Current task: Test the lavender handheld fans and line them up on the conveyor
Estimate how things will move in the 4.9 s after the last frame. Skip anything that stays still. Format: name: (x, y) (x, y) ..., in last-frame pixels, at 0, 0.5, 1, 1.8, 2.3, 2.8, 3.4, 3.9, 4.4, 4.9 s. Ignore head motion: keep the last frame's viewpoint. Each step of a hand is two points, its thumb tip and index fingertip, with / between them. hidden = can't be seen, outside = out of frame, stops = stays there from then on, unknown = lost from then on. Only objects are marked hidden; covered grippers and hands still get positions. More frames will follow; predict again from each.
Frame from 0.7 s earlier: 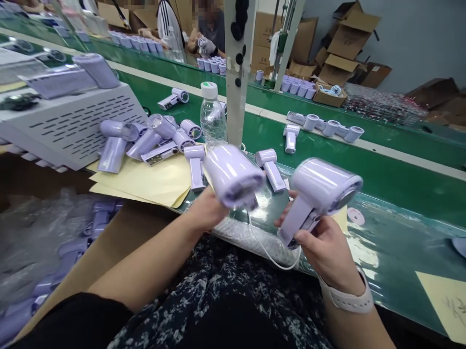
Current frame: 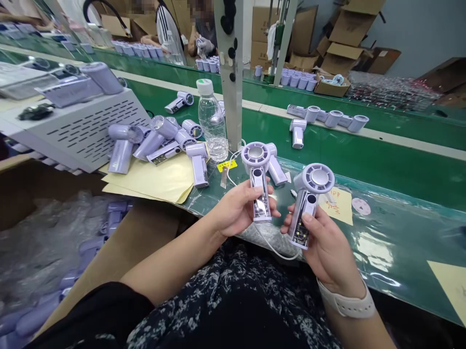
lavender handheld fan: (258, 178) (256, 187) (251, 183) (259, 187) (270, 203) (260, 198) (279, 204) (278, 207) (274, 238) (211, 218)
lavender handheld fan: (310, 201) (307, 199) (307, 207) (312, 202) (311, 208) (321, 216) (323, 214) (315, 218) (327, 257) (329, 238)
left hand: (266, 191)/(269, 183) (260, 190)/(266, 188) (265, 193)/(263, 183) (274, 198)/(265, 190) (265, 194)/(263, 192) (277, 197)/(285, 201) (283, 212)/(277, 190) (280, 211)/(270, 198) (278, 239)/(286, 229) (240, 155)/(231, 134)
right hand: (300, 210)/(296, 207) (301, 209)/(292, 208) (302, 212)/(293, 211) (305, 210)/(298, 206) (321, 207)/(304, 203) (333, 201)/(308, 211) (330, 204)/(319, 189) (319, 206)/(307, 199) (301, 264)/(334, 223) unknown

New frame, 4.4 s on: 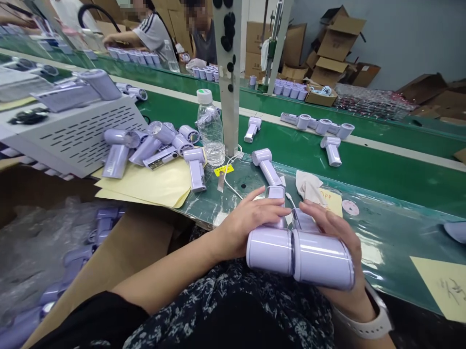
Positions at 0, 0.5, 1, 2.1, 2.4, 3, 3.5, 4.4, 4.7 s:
lavender handheld fan: (271, 240) (211, 220) (275, 203) (434, 220) stops
lavender handheld fan: (320, 252) (339, 229) (353, 212) outside stops
lavender handheld fan: (332, 149) (332, 149) (332, 149) (298, 127) (286, 129) (230, 176) (257, 161) (250, 165) (256, 167)
lavender handheld fan: (253, 127) (253, 127) (253, 127) (253, 127) (271, 102) (216, 173) (229, 167) (222, 171) (232, 183)
white charging cable: (228, 179) (228, 179) (228, 179) (228, 179) (228, 179) (267, 247) (249, 271) (242, 272) (249, 279)
left hand: (275, 239)/(283, 228) (241, 159)/(231, 140) (312, 212)/(295, 170) (260, 195)/(263, 197) (265, 187)/(263, 189) (200, 170)/(219, 181) (202, 152)/(245, 175) (198, 150)/(239, 177) (204, 178)/(250, 192)

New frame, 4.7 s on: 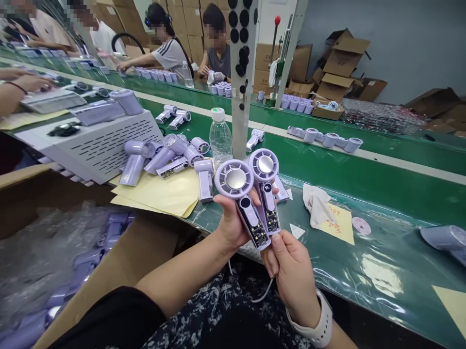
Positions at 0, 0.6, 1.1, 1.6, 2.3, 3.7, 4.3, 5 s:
lavender handheld fan: (267, 186) (282, 209) (304, 246) (292, 190) (316, 222) (312, 225) (315, 228) (314, 233)
lavender handheld fan: (242, 200) (256, 211) (273, 235) (284, 232) (261, 202) (268, 205) (274, 210) (284, 224)
white charging cable: (256, 300) (241, 184) stops
white wiping cloth: (317, 205) (321, 195) (308, 202) (284, 216) stops
left hand: (217, 194)/(259, 207) (233, 194)/(262, 218) (249, 214)/(274, 249) (271, 260)/(275, 227) (268, 225)/(270, 199) (272, 219)/(270, 211) (280, 223)/(270, 210) (275, 222)/(272, 214)
right hand: (274, 228)/(269, 253) (331, 197)/(323, 198) (305, 201)/(289, 199) (282, 232)/(269, 205) (299, 238)/(297, 223) (307, 231)/(295, 232) (312, 231)/(302, 231) (324, 229)/(308, 223)

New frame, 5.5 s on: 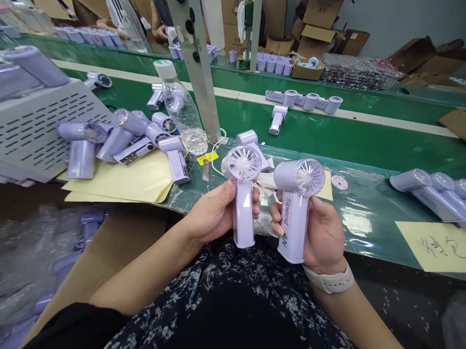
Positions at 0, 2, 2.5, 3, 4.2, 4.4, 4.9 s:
lavender handheld fan: (297, 205) hidden (394, 202) (359, 168) (405, 182) stops
lavender handheld fan: (243, 192) hidden hidden (338, 166) (382, 179) stops
lavender handheld fan: (251, 144) (251, 144) (251, 144) (251, 143) (233, 163) (220, 161) (217, 158)
lavender handheld fan: (277, 118) (277, 118) (277, 118) (277, 118) (248, 142) (226, 141) (222, 134)
white charging cable: (215, 160) (215, 160) (215, 160) (215, 160) (215, 160) (265, 235) (262, 247)

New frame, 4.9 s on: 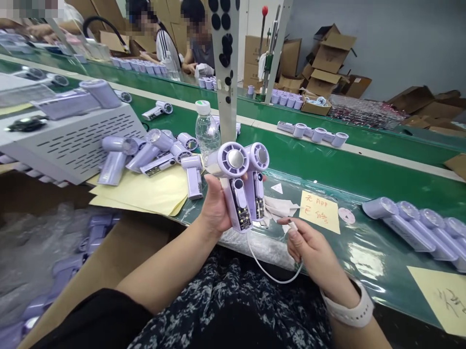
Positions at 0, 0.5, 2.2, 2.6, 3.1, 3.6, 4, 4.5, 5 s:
lavender handheld fan: (235, 182) (230, 190) (234, 184) (252, 197) (246, 197) (251, 202) (253, 204) stops
lavender handheld fan: (258, 177) (253, 181) (304, 207) (307, 216) (302, 215) (300, 216) (294, 220) (295, 222) (298, 222)
white charging cable: (269, 276) (240, 296) (264, 271) stops
left hand: (209, 168)/(246, 184) (201, 181)/(242, 197) (234, 188)/(246, 186) (265, 221)/(266, 198) (260, 218)/(256, 200) (263, 222)/(262, 207) (265, 221)/(261, 210) (260, 218)/(257, 216) (265, 218)/(261, 213)
right hand: (287, 225)/(279, 228) (255, 233)/(250, 253) (279, 227)/(280, 211) (305, 233)/(296, 223) (297, 230)/(290, 223) (294, 232)/(289, 222) (290, 233)/(285, 223) (291, 227)/(285, 228) (298, 229)/(290, 229)

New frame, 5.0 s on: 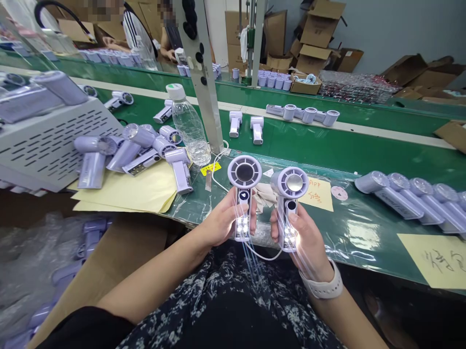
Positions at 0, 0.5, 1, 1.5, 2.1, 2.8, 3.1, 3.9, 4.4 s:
lavender handheld fan: (244, 194) (240, 191) (214, 210) (211, 211) (213, 201) (197, 211) (239, 186) (250, 200) (252, 194)
lavender handheld fan: (291, 205) (285, 204) (235, 208) (233, 214) (229, 215) (225, 208) (265, 178) (289, 207) (301, 205)
white wiping cloth: (265, 196) (265, 196) (260, 194) (238, 183) (241, 184) (263, 173) hidden hidden hidden
left hand: (252, 204)/(250, 199) (252, 212)/(250, 195) (195, 195)/(223, 213) (198, 193)/(220, 220) (209, 182)/(220, 211) (172, 199)/(211, 220) (232, 182)/(249, 188) (257, 218)/(269, 199) (254, 201)/(257, 181)
right hand: (288, 211)/(281, 212) (282, 208)/(277, 204) (257, 189)/(257, 194) (245, 190)/(247, 192) (234, 193)/(229, 187) (255, 180)/(262, 163) (256, 195)/(256, 187) (296, 194)/(274, 213) (315, 195)/(299, 191)

